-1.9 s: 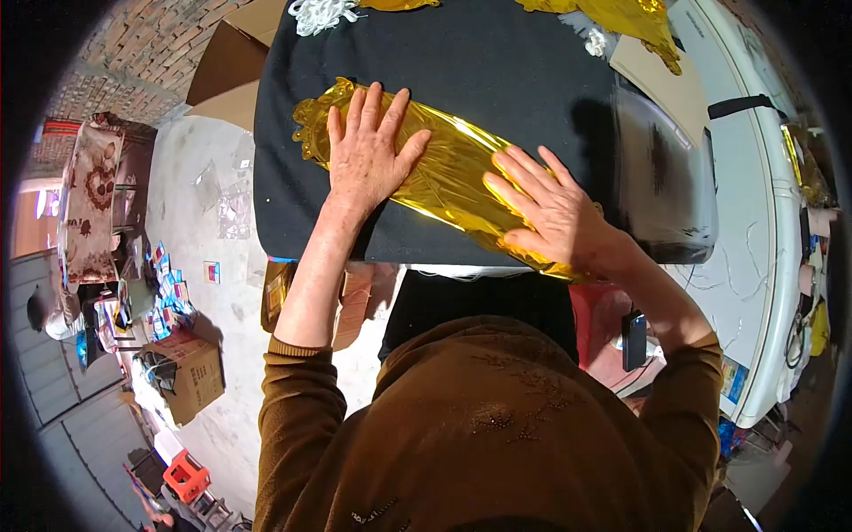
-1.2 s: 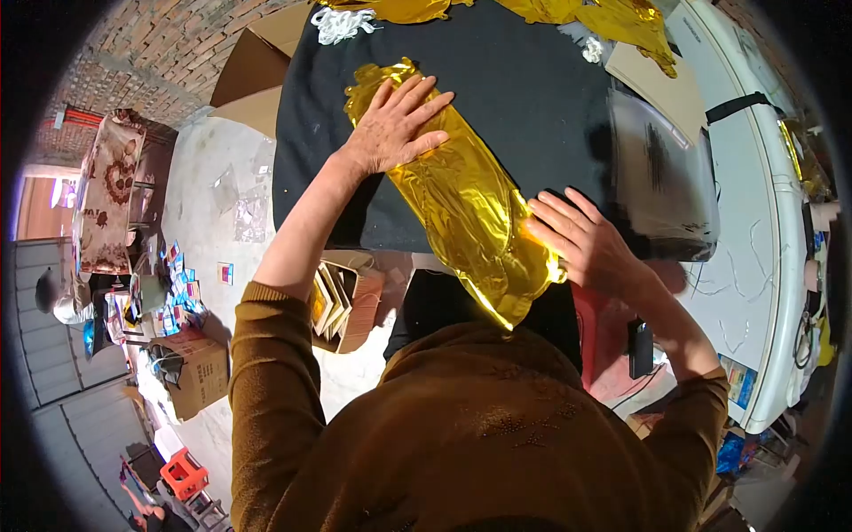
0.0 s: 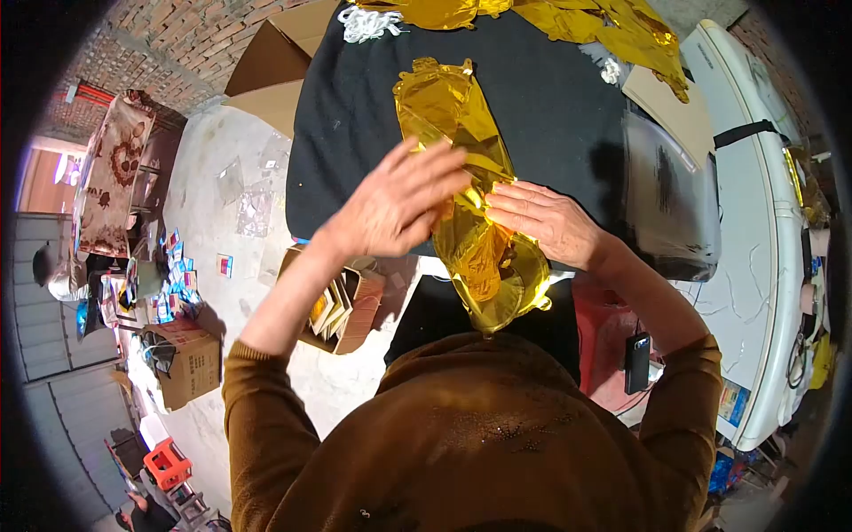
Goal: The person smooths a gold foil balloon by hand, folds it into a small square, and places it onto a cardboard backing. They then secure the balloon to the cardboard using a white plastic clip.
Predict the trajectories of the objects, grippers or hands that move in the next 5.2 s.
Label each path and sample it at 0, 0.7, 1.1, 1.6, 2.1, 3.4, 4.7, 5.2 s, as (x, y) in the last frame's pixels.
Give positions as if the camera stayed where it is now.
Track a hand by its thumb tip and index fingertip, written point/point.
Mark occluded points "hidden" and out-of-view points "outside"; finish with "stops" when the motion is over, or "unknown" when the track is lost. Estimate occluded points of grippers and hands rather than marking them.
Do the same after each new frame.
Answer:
gold foil balloon: (471, 186) (473, 197) (473, 166) (462, 152) (461, 147) (461, 137) (445, 138) (440, 129)
left hand: (430, 214)/(469, 173) (447, 258)/(470, 236) (438, 209)/(441, 206) (432, 186)/(434, 172) (432, 182)/(426, 165) (429, 209)/(420, 212) (425, 206)/(418, 204) (454, 204)/(443, 158)
right hand: (515, 228)/(493, 212) (528, 232)/(512, 224) (514, 193)/(514, 184) (507, 198)/(505, 181) (512, 208)/(524, 202) (510, 196)/(517, 197) (501, 192)/(508, 191) (502, 191)/(507, 188)

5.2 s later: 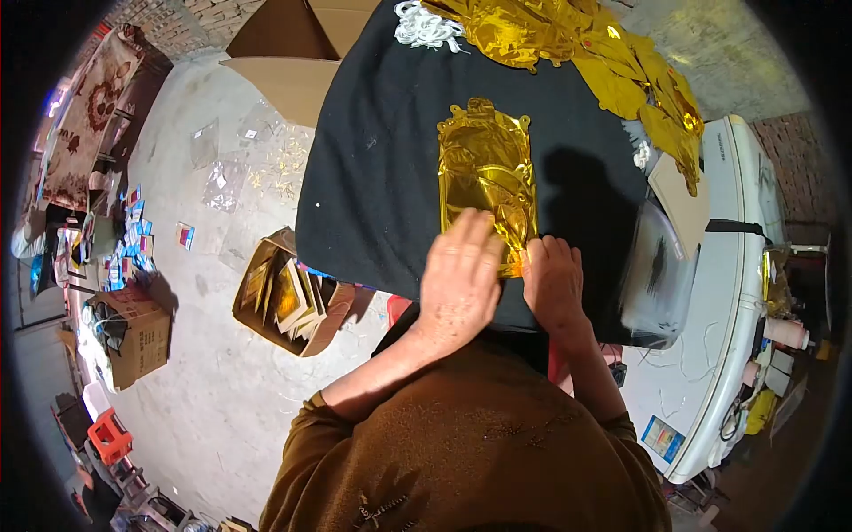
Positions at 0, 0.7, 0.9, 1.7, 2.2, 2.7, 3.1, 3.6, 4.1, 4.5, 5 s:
gold foil balloon: (487, 186) (483, 184) (483, 184) (488, 189) (528, 240) (548, 246) (545, 237) stops
left hand: (489, 272)/(495, 231) (518, 270)/(505, 218) (517, 271)/(508, 218) (510, 273)/(501, 229) (490, 277)/(518, 257) (503, 256)/(535, 202) (522, 203)/(531, 162) (524, 212)/(536, 172) (526, 209)/(535, 170) (527, 217)/(538, 179) (528, 232)/(539, 185)
right hand: (525, 258)/(532, 258) (525, 252)/(533, 248) (530, 251)/(538, 240) (465, 209)/(448, 172) (503, 177)/(521, 171) (531, 190)/(548, 188) (541, 178)/(546, 185) (558, 189)/(561, 199) (556, 194)/(558, 204) (562, 207)/(559, 203) (580, 225)/(585, 218)

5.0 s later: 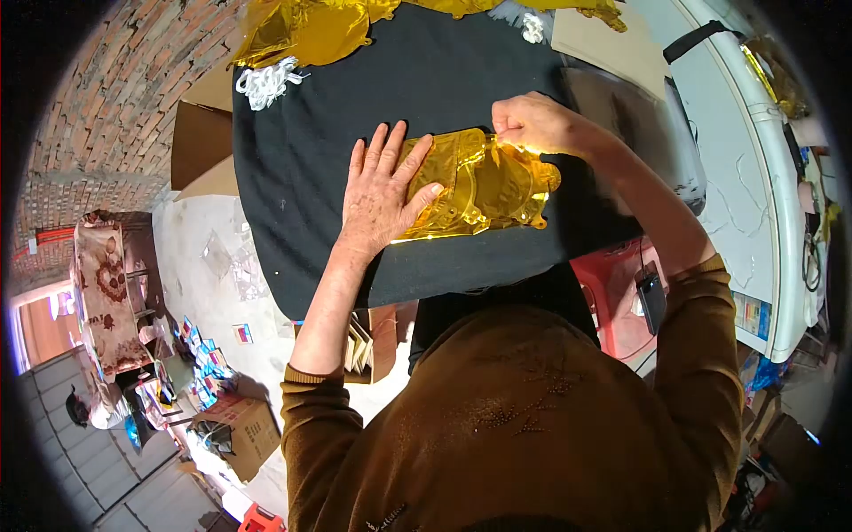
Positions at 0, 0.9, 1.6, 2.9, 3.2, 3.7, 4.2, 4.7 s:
gold foil balloon: (469, 185) (458, 186) (467, 211) (440, 252) (432, 245) (433, 248) (440, 247) (415, 211)
left hand: (442, 187)/(428, 137) (442, 188)/(429, 137) (442, 209)/(449, 156) (431, 250)/(476, 211) (424, 299)/(441, 238) (432, 303)/(429, 263) (427, 288)/(429, 263) (416, 266)/(405, 258)
right hand: (500, 143)/(504, 132) (482, 193)/(485, 135) (457, 147)/(474, 140) (486, 276)/(459, 261) (487, 278)/(456, 258) (487, 279)/(457, 260) (497, 265)/(481, 251) (468, 214)/(482, 215)

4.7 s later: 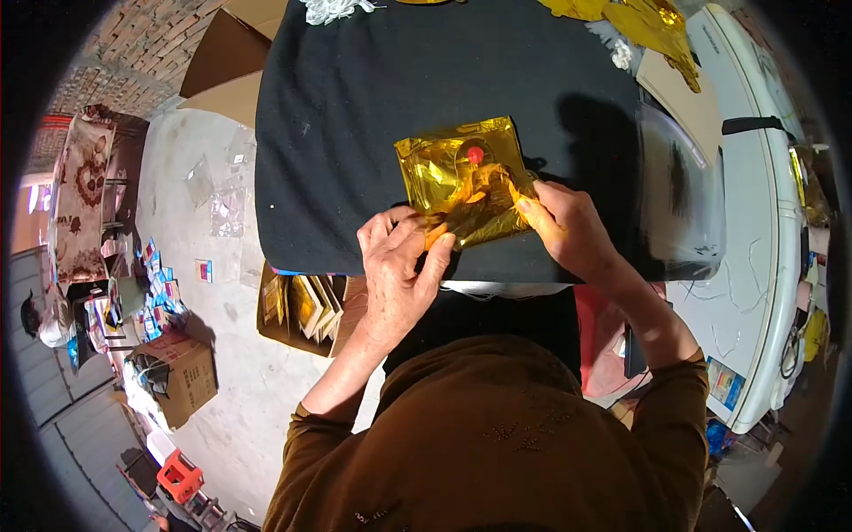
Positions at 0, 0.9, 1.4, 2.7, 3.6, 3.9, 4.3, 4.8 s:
left hand: (449, 242)/(438, 230) (452, 203)/(466, 155) (459, 213)/(470, 169) (412, 228)/(410, 200) (430, 227)/(413, 228) (437, 223)/(411, 196) (500, 248)/(494, 175) unknown
right hand: (523, 204)/(534, 210) (525, 205)/(528, 205) (518, 197)/(530, 196) (512, 182)/(521, 178) (515, 186)/(519, 179) (514, 186)/(520, 179) (514, 185)/(523, 179) (529, 207)/(543, 200)

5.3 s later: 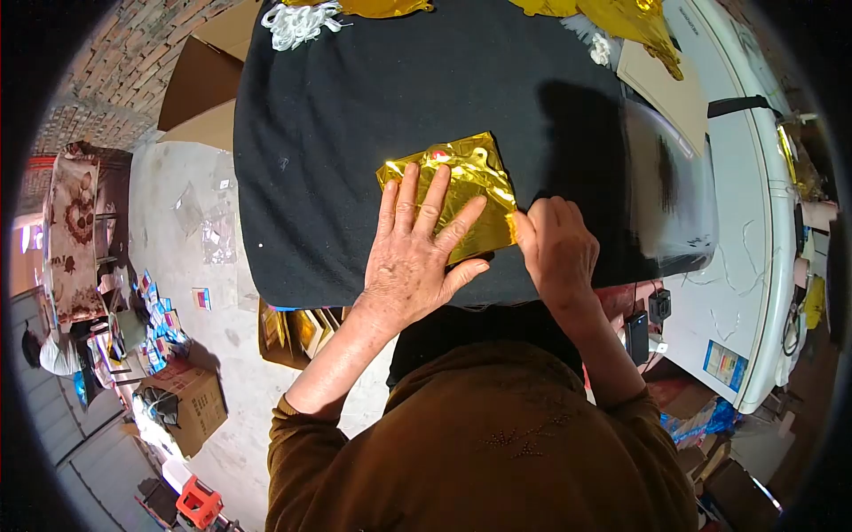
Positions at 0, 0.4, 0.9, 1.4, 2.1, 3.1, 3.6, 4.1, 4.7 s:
right hand: (517, 217)/(534, 220) (480, 247)/(484, 179) (468, 180)/(456, 147) (455, 174)/(451, 153) (449, 175)/(458, 163) (459, 209)/(446, 145) (500, 239)/(501, 173) (485, 275)/(490, 205) (477, 279)/(485, 204)

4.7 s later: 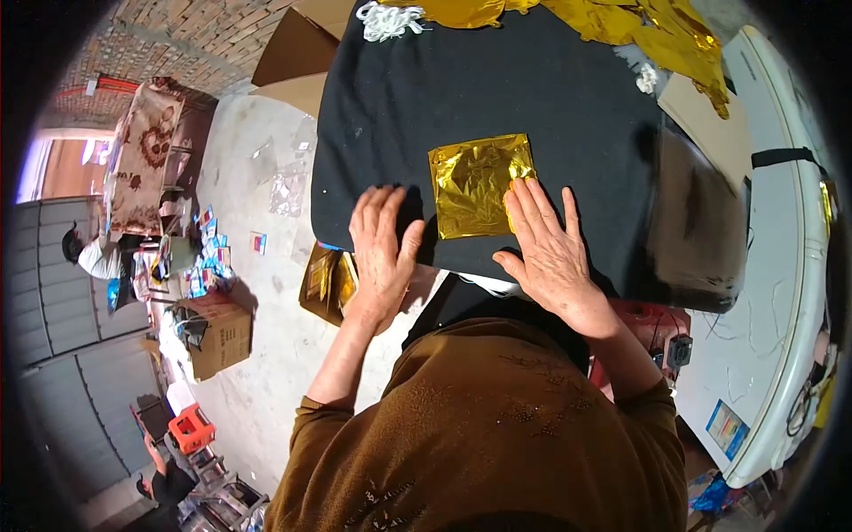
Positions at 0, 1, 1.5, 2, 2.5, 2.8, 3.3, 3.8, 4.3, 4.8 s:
gold foil balloon: (483, 186) (480, 187) (482, 188) (482, 189) (481, 188) (479, 187) (481, 186) (482, 186) (480, 185) (464, 226)
left hand: (423, 225)/(403, 191) (424, 156)/(426, 149) (431, 158)/(431, 150) (433, 155)/(436, 146) (438, 170)/(445, 161) (445, 169)/(438, 161) (459, 151)/(445, 130) (492, 170)/(471, 149) (485, 170)/(480, 166) (441, 207)/(444, 205)

